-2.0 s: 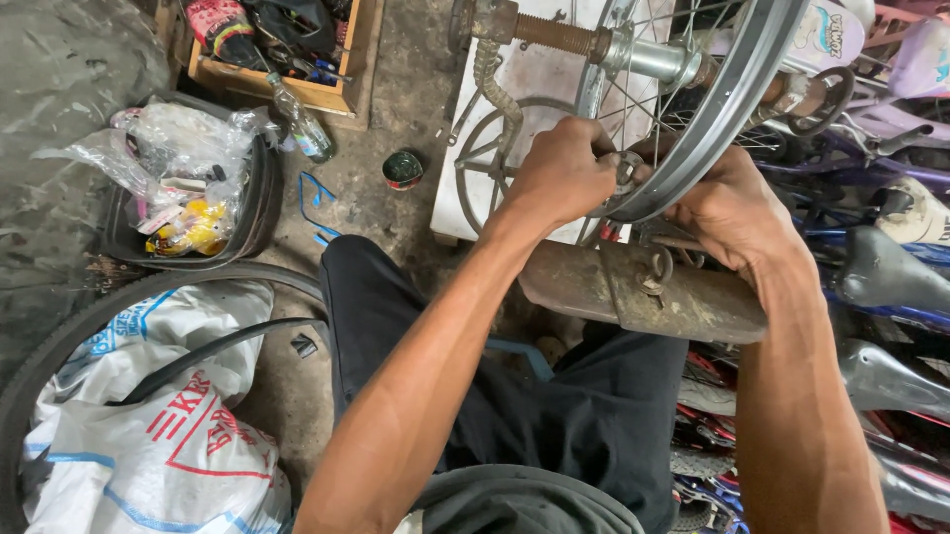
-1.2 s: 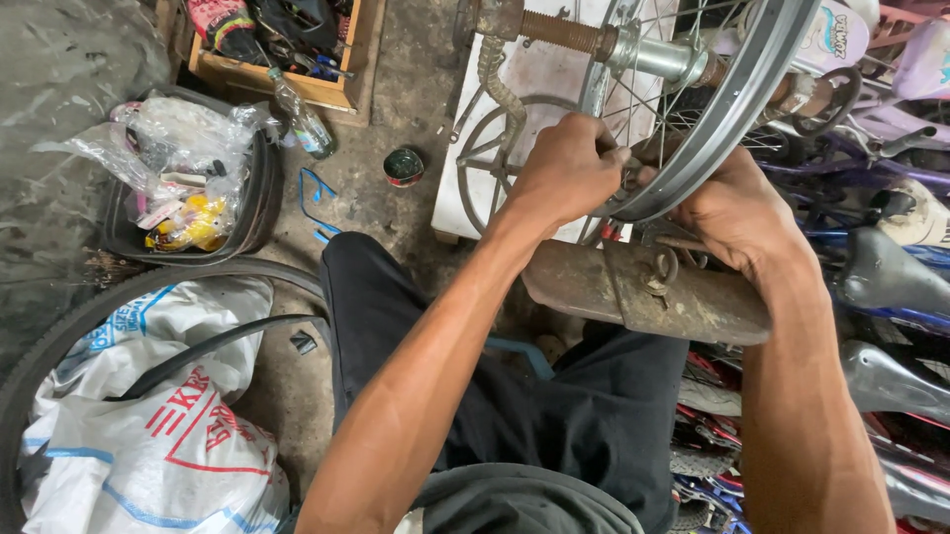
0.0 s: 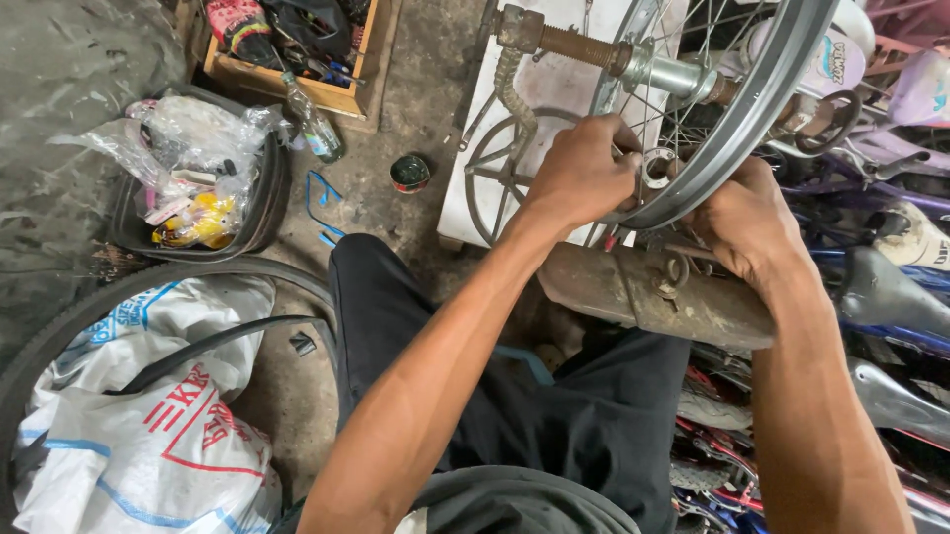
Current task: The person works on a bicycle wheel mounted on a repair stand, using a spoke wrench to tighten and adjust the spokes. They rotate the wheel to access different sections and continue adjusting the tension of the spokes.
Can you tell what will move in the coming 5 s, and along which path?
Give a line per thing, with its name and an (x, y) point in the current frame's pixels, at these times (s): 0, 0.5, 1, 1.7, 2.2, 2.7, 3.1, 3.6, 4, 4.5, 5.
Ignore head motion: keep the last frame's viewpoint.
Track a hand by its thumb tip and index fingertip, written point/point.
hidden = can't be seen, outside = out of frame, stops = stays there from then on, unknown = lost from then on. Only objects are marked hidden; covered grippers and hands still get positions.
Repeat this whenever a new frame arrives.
round metal spoke wrench: (658, 168) (638, 178) (639, 189) (641, 190) (640, 182) (642, 187) (642, 185) stops
left hand: (634, 163)/(635, 155) (632, 185)/(629, 163) (611, 203)/(619, 183) (622, 203)/(627, 186) (652, 187)/(638, 180) (621, 198)/(634, 185) (638, 194)/(643, 179) (623, 194)/(632, 169) (644, 188)/(639, 185) (639, 178)/(646, 182) (637, 188)/(640, 184)
right hand: (675, 168)/(678, 186) (669, 176)/(676, 190) (666, 175)/(671, 188) (674, 178)/(671, 186) (669, 183)/(675, 200) (672, 177)/(677, 186) (674, 175)/(676, 191) (677, 176)/(676, 178) (678, 180)/(676, 194) (674, 175)/(674, 181) (688, 184)/(683, 192)

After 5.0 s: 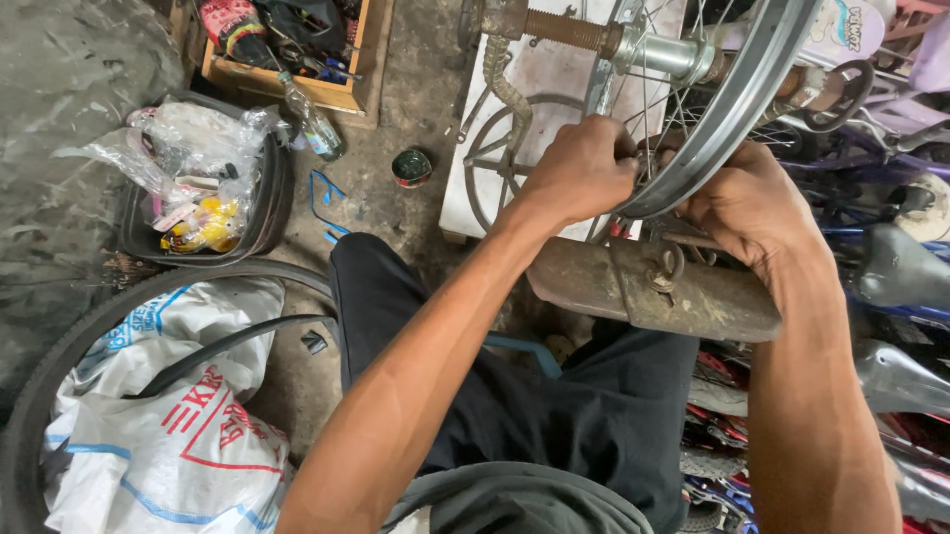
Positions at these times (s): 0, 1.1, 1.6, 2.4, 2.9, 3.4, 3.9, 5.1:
round metal spoke wrench: (638, 166) (638, 169) (637, 170) (627, 152) (624, 148) (640, 156) (627, 173) (635, 156)
left hand: (629, 176)/(632, 171) (612, 174)/(622, 162) (623, 181)/(630, 170) (629, 166)/(652, 141) (661, 166)/(675, 143) (625, 164)/(645, 139) (611, 183)/(611, 143) (607, 150)/(620, 139)
right hand: (681, 169)/(676, 176) (673, 152)/(678, 181) (677, 168)/(667, 162) (690, 173)/(679, 169) (682, 156)/(674, 160) (680, 161)/(673, 167) (659, 156)/(665, 168) (657, 162)/(651, 148)

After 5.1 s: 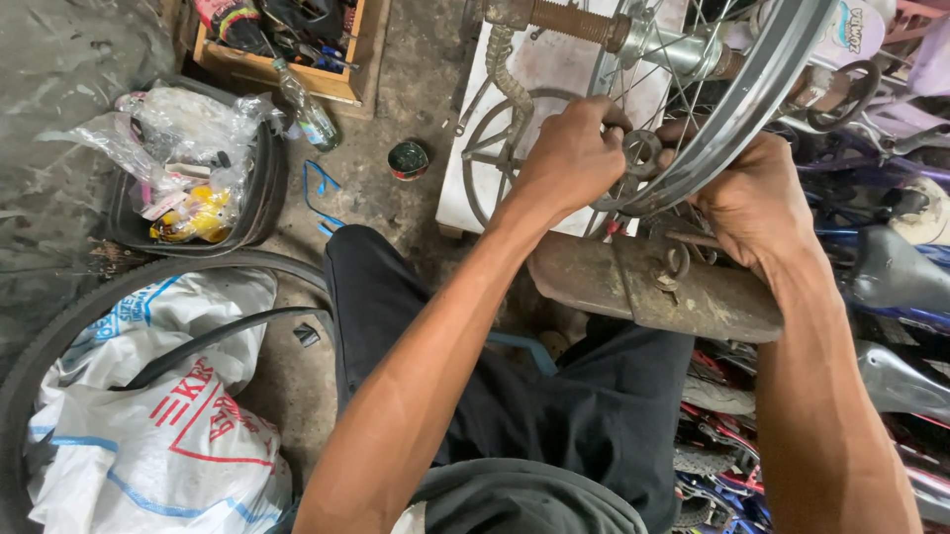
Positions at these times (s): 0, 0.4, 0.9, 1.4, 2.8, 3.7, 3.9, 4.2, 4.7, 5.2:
round metal spoke wrench: (641, 151) (642, 157) (646, 153) (641, 163) (632, 165) (625, 173) (626, 173) (639, 167) (635, 176) (632, 177)
left hand: (614, 144)/(627, 133) (627, 152)/(624, 147) (628, 157)/(618, 162) (626, 169)/(614, 164) (626, 160)/(631, 165) (634, 153)/(621, 154) (633, 175)/(613, 165) (642, 148)/(630, 172) (661, 153)/(611, 185) (643, 158)/(611, 174)
right hand: (666, 158)/(660, 143) (666, 159)/(662, 142) (685, 161)/(674, 136) (663, 165)/(659, 147) (652, 167)/(645, 151) (647, 168)/(645, 157) (643, 180)/(659, 182) (661, 171)/(652, 151) (679, 164)/(662, 182) (659, 175)/(650, 155)

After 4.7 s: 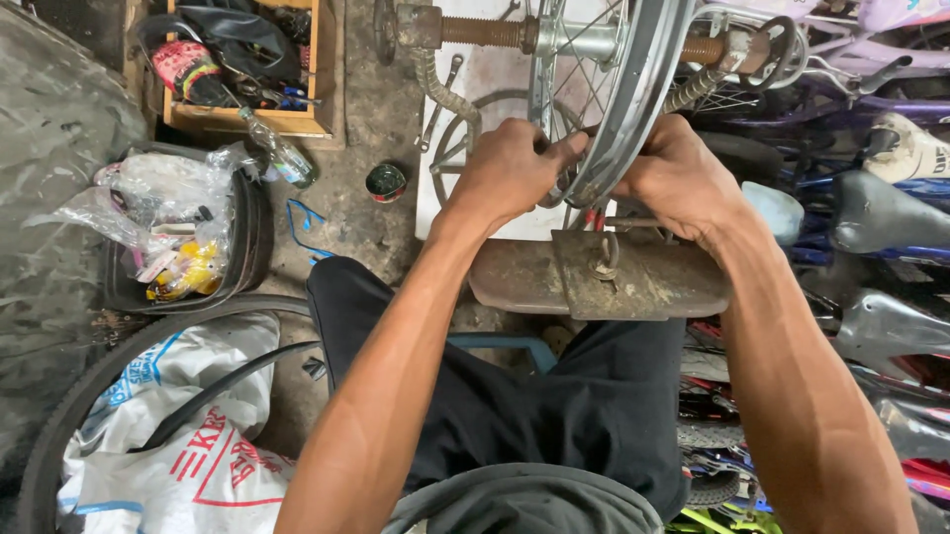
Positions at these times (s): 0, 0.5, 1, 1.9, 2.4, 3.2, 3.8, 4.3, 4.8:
silver spoked bicycle wheel: (613, 77) (611, 80) (609, 73) (629, 53) (609, 54) (606, 56) (603, 56) (609, 52) (603, 58)
round metal spoke wrench: (566, 171) (564, 172) (598, 158) (693, 118) (708, 82) (666, 120) hidden hidden hidden
left hand: (584, 145)/(546, 183) (569, 152)/(544, 172) (551, 96)/(555, 70) (541, 212)/(572, 144) (535, 207)/(556, 154) (536, 205)/(550, 153) (520, 196)/(544, 146) (544, 198)/(553, 179) (560, 214)/(565, 191)
right hand: (598, 154)/(588, 173) (583, 168)/(572, 149) (594, 168)/(591, 142) (695, 92)/outside (722, 49)/outside (673, 87)/(642, 66) (629, 186)/(598, 175) (622, 136)/(603, 114) (616, 153)/(603, 138)

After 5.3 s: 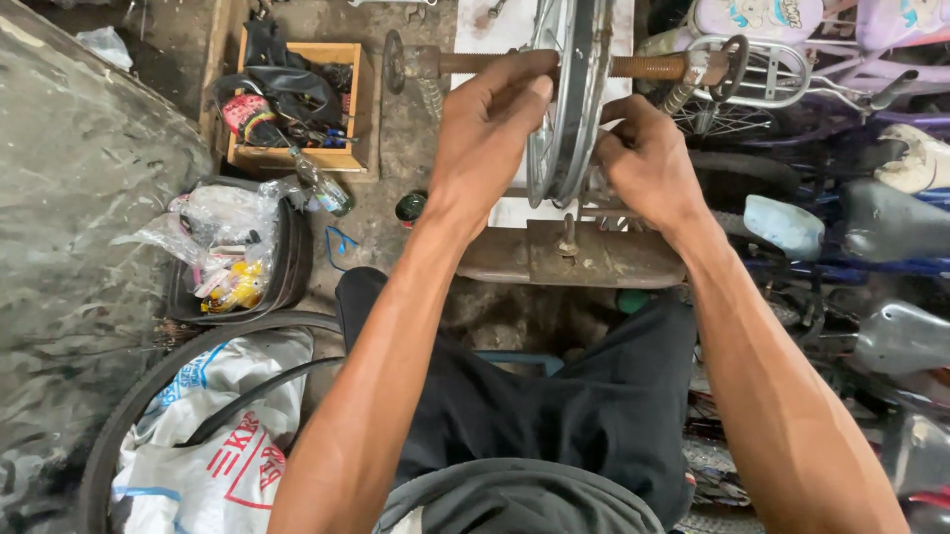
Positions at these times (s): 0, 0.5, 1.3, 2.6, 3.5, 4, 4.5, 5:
silver spoked bicycle wheel: (568, 82) (577, 80) (582, 56) (579, 63) (577, 66) (575, 67) (575, 59) (574, 56)
left hand: (547, 86)/(553, 63) (567, 151)/(569, 138) (564, 135)/(561, 118) (554, 189)/(557, 169) (556, 182)/(550, 169) (528, 206)/(534, 196) (566, 157)/(548, 52) (552, 154)/(563, 78)
right hand: (602, 139)/(598, 124) (599, 144)/(599, 150) (598, 145)/(596, 147) (600, 142)/(592, 146) (601, 145)/(592, 143) (601, 144)/(593, 142) (600, 141)/(588, 136) (598, 140)/(589, 133)

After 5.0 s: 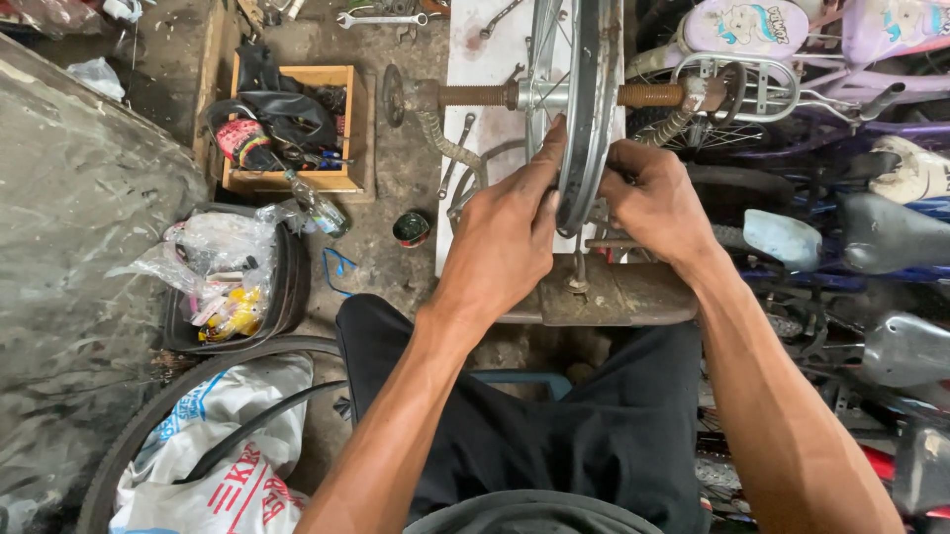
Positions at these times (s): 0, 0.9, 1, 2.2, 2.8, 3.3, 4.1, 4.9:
left hand: (555, 195)/(564, 122) (559, 231)/(544, 205) (569, 201)/(549, 178) (566, 199)/(558, 190) (566, 210)/(559, 200) (556, 220)/(554, 211) (568, 237)/(548, 224) (576, 200)/(553, 179)

